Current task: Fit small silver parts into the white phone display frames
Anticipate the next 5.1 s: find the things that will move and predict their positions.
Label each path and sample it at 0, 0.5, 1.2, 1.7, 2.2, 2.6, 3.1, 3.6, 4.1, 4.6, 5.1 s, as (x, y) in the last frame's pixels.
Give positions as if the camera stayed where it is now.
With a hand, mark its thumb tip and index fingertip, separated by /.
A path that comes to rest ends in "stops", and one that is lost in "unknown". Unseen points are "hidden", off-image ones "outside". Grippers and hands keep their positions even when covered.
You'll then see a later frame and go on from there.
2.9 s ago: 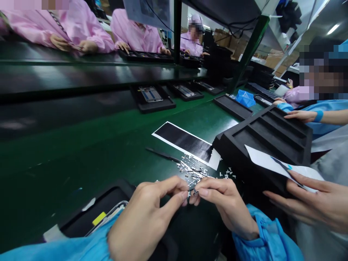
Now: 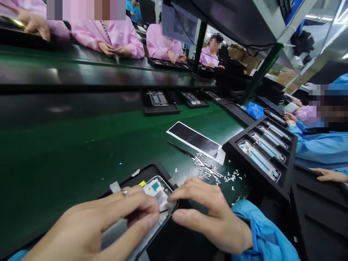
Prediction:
small thin silver part: hidden (138, 224) (111, 198) (124, 207) (127, 206) (127, 205) (127, 204) (127, 202) (128, 201) (129, 203) (129, 204)
right hand: (178, 214)/(171, 210) (144, 220)/(147, 232) (177, 193)/(171, 183) (170, 204)/(163, 199) (144, 218)/(140, 224) (144, 220)/(140, 225) (144, 222)/(141, 225) (139, 217)/(138, 223) (140, 215)/(142, 223) (138, 215)/(140, 223) (142, 216)/(143, 223)

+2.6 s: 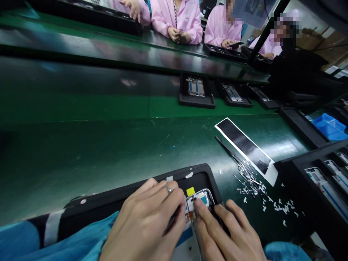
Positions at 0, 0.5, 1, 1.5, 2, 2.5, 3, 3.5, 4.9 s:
left hand: (184, 201)/(184, 211) (182, 199)/(185, 212) (179, 204)/(185, 210) (173, 212)/(187, 204) unknown
right hand: (214, 235)/(196, 226) (209, 233)/(195, 225) (205, 224)/(195, 223) (205, 223)/(198, 224) (206, 224)/(197, 224) (209, 225)/(200, 226) (210, 226)/(199, 227) (204, 225)/(195, 225) (202, 221)/(192, 222)

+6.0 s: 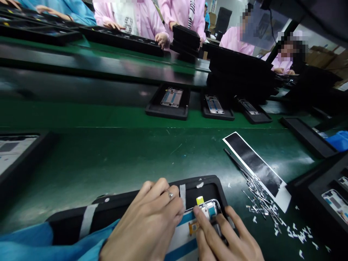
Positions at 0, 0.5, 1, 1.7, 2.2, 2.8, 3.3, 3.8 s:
left hand: (179, 210)/(181, 219) (179, 208)/(178, 217) (180, 205)/(177, 220) (179, 206)/(177, 218) (181, 208)/(184, 216) (179, 208)/(175, 220) (175, 209)/(180, 220) (181, 213)/(182, 211)
right hand: (202, 231)/(196, 236) (207, 238)/(199, 234) (199, 237)/(192, 234) (199, 234)/(193, 236) (208, 234)/(200, 232) (204, 232)/(195, 230) (201, 225)/(193, 230) (204, 231)/(196, 230)

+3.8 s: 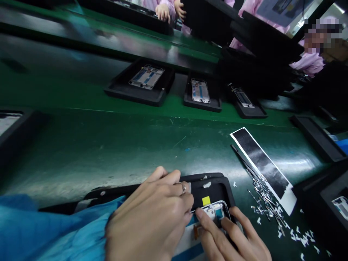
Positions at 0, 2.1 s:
left hand: (186, 216)/(186, 211) (186, 216)/(197, 213)

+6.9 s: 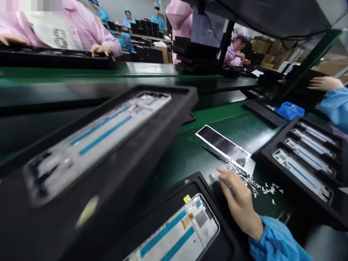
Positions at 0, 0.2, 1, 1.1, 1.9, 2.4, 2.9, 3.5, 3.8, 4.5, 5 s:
small thin silver part: hidden hidden hidden hidden (235, 177) (234, 178) (235, 178) (247, 180) (248, 179) (254, 180) (261, 187)
right hand: (225, 182)/(218, 180) (245, 177)/(240, 174) (235, 186)/(234, 190) (233, 185)/(234, 190) (245, 184)/(245, 190) (245, 193)/(243, 196) (253, 199)/(250, 201) (248, 182)/(246, 189) (247, 182)/(247, 189) (251, 183)/(249, 186) (263, 192)/(261, 196)

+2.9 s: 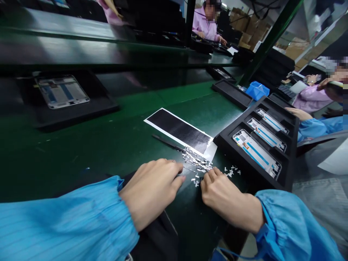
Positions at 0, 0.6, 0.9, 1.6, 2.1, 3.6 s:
small thin silver part: (190, 170) (197, 173) (198, 172) (200, 174) (204, 184) outside
left hand: (182, 175)/(182, 179) (197, 173)/(197, 181) (197, 171)/(196, 180) (196, 170)/(201, 179) (194, 185)/(199, 198) outside
right hand: (210, 188)/(207, 191) (198, 176)/(196, 184) (195, 176)/(195, 185) (197, 179)/(194, 183) (204, 191)/(202, 197) outside

